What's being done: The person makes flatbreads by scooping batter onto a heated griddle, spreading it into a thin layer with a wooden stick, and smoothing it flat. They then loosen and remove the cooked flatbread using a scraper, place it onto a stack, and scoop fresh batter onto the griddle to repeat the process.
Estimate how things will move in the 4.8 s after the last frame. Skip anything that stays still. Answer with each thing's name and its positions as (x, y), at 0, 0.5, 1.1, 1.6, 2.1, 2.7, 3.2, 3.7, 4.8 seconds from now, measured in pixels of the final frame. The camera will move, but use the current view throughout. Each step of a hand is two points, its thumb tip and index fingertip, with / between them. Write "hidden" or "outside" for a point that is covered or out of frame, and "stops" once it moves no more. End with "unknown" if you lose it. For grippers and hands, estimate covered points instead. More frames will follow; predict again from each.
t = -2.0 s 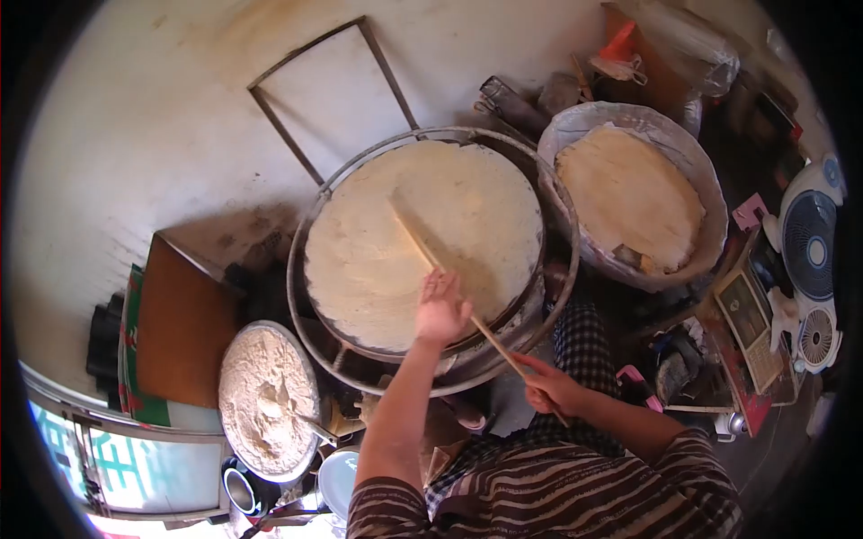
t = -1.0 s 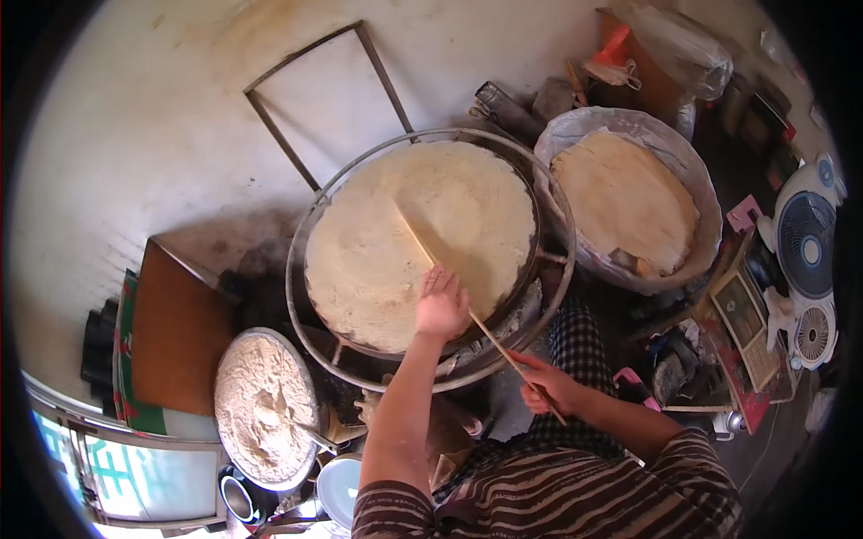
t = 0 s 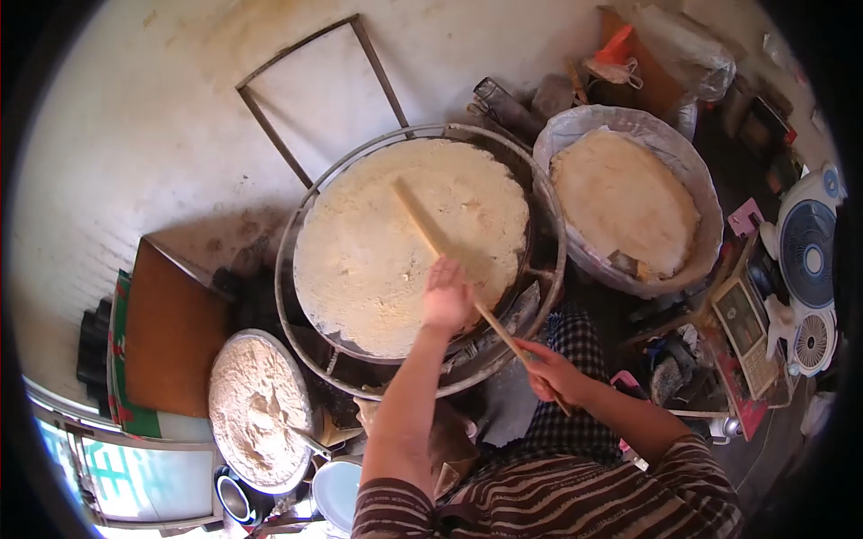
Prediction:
long wooden spreading stick: (475, 299) (422, 361) (438, 302) (479, 271) (450, 337) (432, 386) (470, 381) (376, 470) hidden
metal scraper with wooden handle: (628, 265) (628, 265) (628, 265) (628, 265) (628, 265) (628, 265) (628, 265) (628, 265) (655, 228)
left hand: (468, 284)/(462, 267) (434, 372)/(419, 351) (439, 298)/(427, 280) (482, 272)/(469, 252) (466, 365)/(457, 341) (433, 389)/(438, 363) (473, 380)/(485, 359) (337, 455)/(330, 438) (357, 411)/(371, 406)
right hand: (530, 366)/(517, 345) (526, 413)/(510, 389) (502, 366)/(488, 348) (527, 348)/(519, 324) (551, 398)/(537, 376) (526, 432)/(510, 408) (562, 436)/(551, 409) (509, 388)/(494, 365) (677, 223)/(669, 221)

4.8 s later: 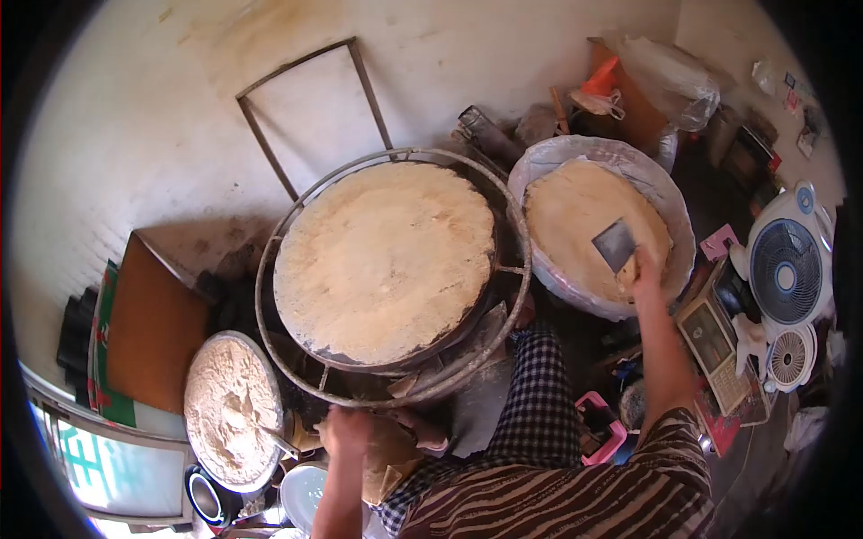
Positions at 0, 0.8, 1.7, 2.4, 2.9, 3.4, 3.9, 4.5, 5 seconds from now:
metal scraper with wooden handle: (619, 252) (484, 285) (470, 315) (442, 339) (408, 353) (400, 350) (423, 368) (493, 335) (457, 324)
left hand: (326, 414)/(339, 410) (344, 394)/(358, 391) (282, 358)/(293, 362) (284, 357)/(295, 365) (335, 388)/(351, 393) (351, 395)/(367, 392) (321, 396)/(338, 396) (326, 394)/(335, 399) (293, 374)/(298, 381)
right hand: (641, 247)/(634, 245) (518, 279)/(505, 272) (479, 336)/(470, 319) (457, 347)/(442, 342) (418, 365)/(411, 362) (401, 366)/(401, 365) (437, 370)/(437, 369) (509, 344)/(498, 339) (473, 332)/(458, 328)

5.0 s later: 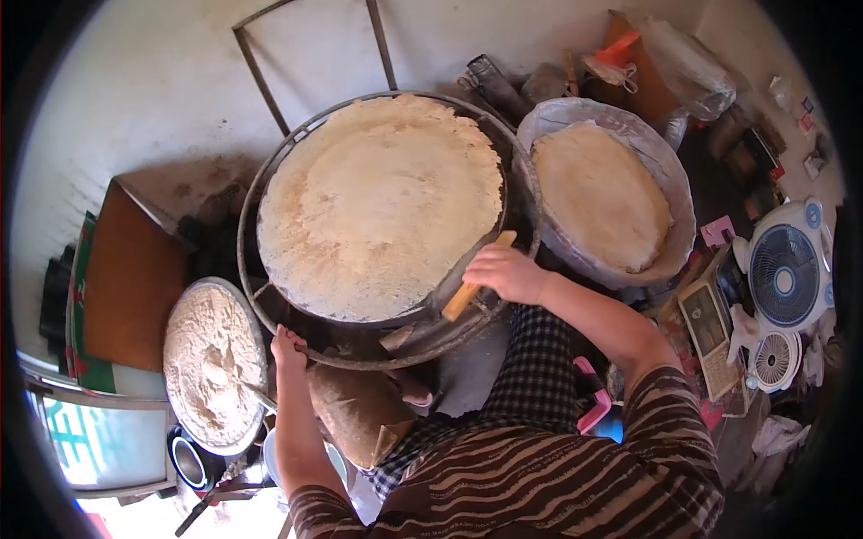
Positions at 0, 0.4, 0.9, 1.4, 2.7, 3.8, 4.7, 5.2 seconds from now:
metal scraper with wooden handle: (469, 274) (415, 308) (394, 308) (376, 270) (348, 262) (397, 248) (349, 223) (478, 164)
large thin flatbread: (379, 205) (379, 205) (379, 205) (378, 188) (381, 177) (379, 157) (360, 139) (350, 103)
left hand: (278, 323)/(284, 331) (406, 377)/(408, 379) (363, 394)/(352, 383) (330, 371)/(322, 363) (260, 292)/(247, 265) (355, 180)/(347, 176) (316, 131)/(306, 129) (289, 69)/(280, 71)
right hand: (485, 284)/(469, 278) (421, 326)/(420, 322) (398, 326)/(399, 324) (372, 285)/(375, 280) (344, 273)/(344, 263) (395, 263)/(395, 248) (345, 231)/(346, 227) (475, 169)/(474, 158)

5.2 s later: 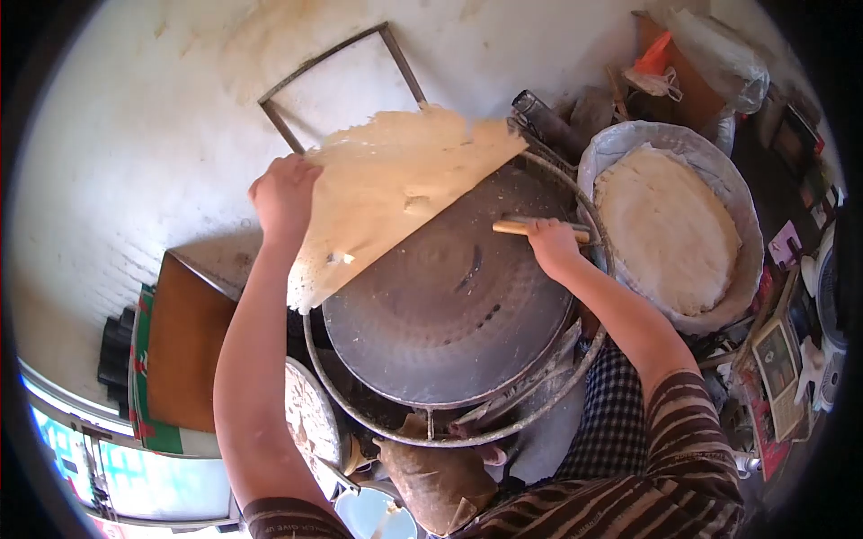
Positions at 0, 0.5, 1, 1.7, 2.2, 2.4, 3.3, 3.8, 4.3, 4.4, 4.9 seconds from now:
metal scraper with wooden handle: (541, 226) (587, 309) (673, 362) (720, 380) (705, 354) (687, 339) (665, 293) stops
large thin flatbread: (391, 191) (426, 248) (497, 279) (672, 190) (687, 218) (676, 226) (668, 242) stops
worn gray stove cover plate: (523, 388) (523, 388) (523, 388) hidden hidden hidden (520, 380) (550, 406) (552, 421) (556, 418) (554, 407)
left hand: (314, 166)/(305, 168) (455, 335)/(463, 322) (543, 286)/(540, 265) (678, 99)/(678, 106) (643, 242)/(641, 242) (635, 261)/(634, 262) (477, 421)/(470, 411) (500, 458)/(495, 451) (510, 475)/(510, 465) (514, 477)/(516, 466) (503, 476)/(512, 463)
right hand: (539, 238)/(536, 225) (594, 332)/(589, 310) (697, 385)/(700, 371) (741, 401)/(748, 386) (728, 365)/(734, 354) (712, 336)/(712, 329) (634, 367)/(625, 362) (634, 369)/(631, 368) (541, 359)/(541, 357) (538, 361)/(539, 361) (545, 360)/(546, 363)

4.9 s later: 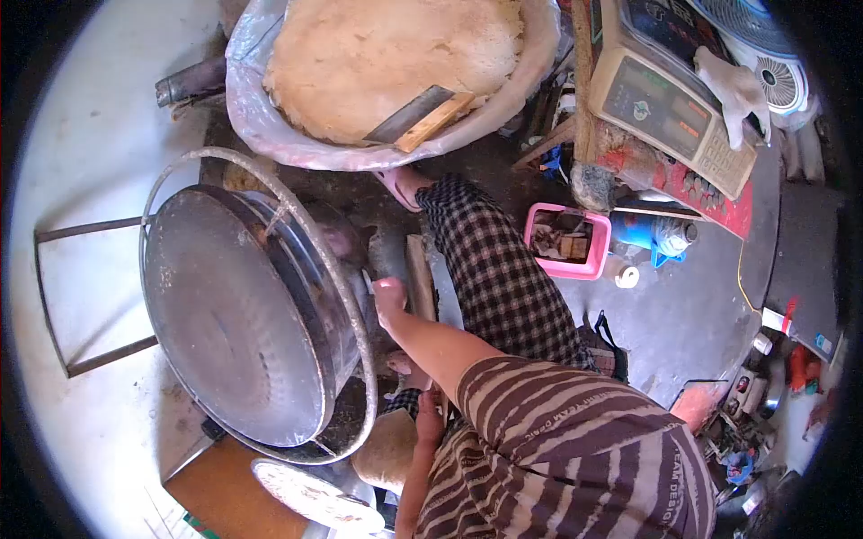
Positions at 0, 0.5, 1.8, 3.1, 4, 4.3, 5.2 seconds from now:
worn gray stove cover plate: (423, 310) (421, 307) (425, 321) (363, 373) stops
brown burlap cloth pad: (386, 451) (386, 451) (386, 451) (386, 451) (333, 407) hidden hidden
left hand: (440, 404)/(435, 389) (445, 404)/(436, 390) (441, 402)/(428, 388) (386, 397)/(376, 393) (310, 420)/(303, 415) (291, 401)/(285, 394) (288, 398)/(283, 388)
right hand: (372, 284)/(376, 284) (369, 283)/(376, 284) (300, 193)/(303, 192) (454, 277)/(429, 259) (443, 287)/(422, 262) (425, 293)/(417, 255) (408, 308)/(406, 257)

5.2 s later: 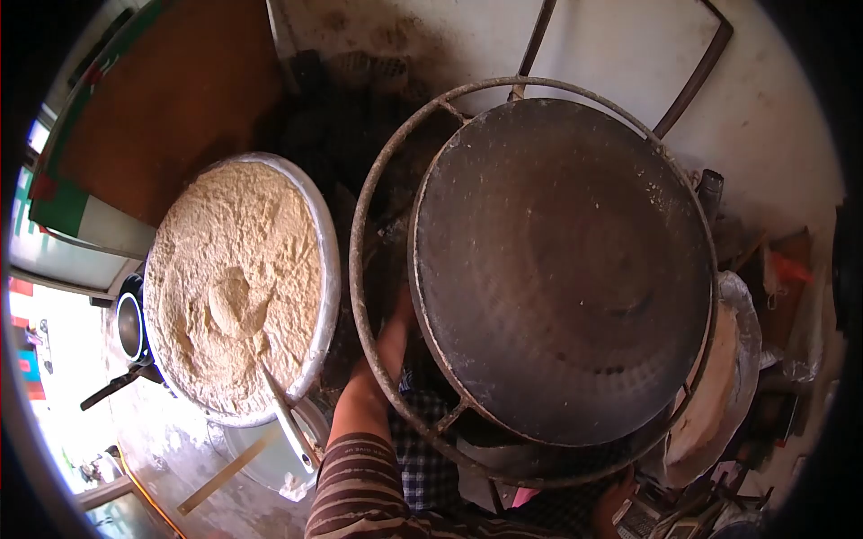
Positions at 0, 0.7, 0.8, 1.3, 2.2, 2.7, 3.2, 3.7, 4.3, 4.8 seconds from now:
worn gray stove cover plate: (546, 451) (546, 451) (546, 451) (546, 451) (519, 418) (558, 429) (572, 438) (542, 468) hidden hidden
brown burlap cloth pad: hidden (368, 369) (354, 393) (428, 493) (399, 456) stops
small batter-coated wooden rake: (293, 488) (293, 488) (293, 488) hidden hidden hidden hidden hidden hidden (369, 460)
left hand: (413, 268)/(428, 262) (365, 355)/(386, 343) (352, 381)/(372, 370) (425, 531)/(437, 489) (452, 382)/(454, 372) (477, 386)/(477, 373) (476, 387)/(475, 371) (462, 392)/(465, 381) (338, 450)/(323, 432) outside

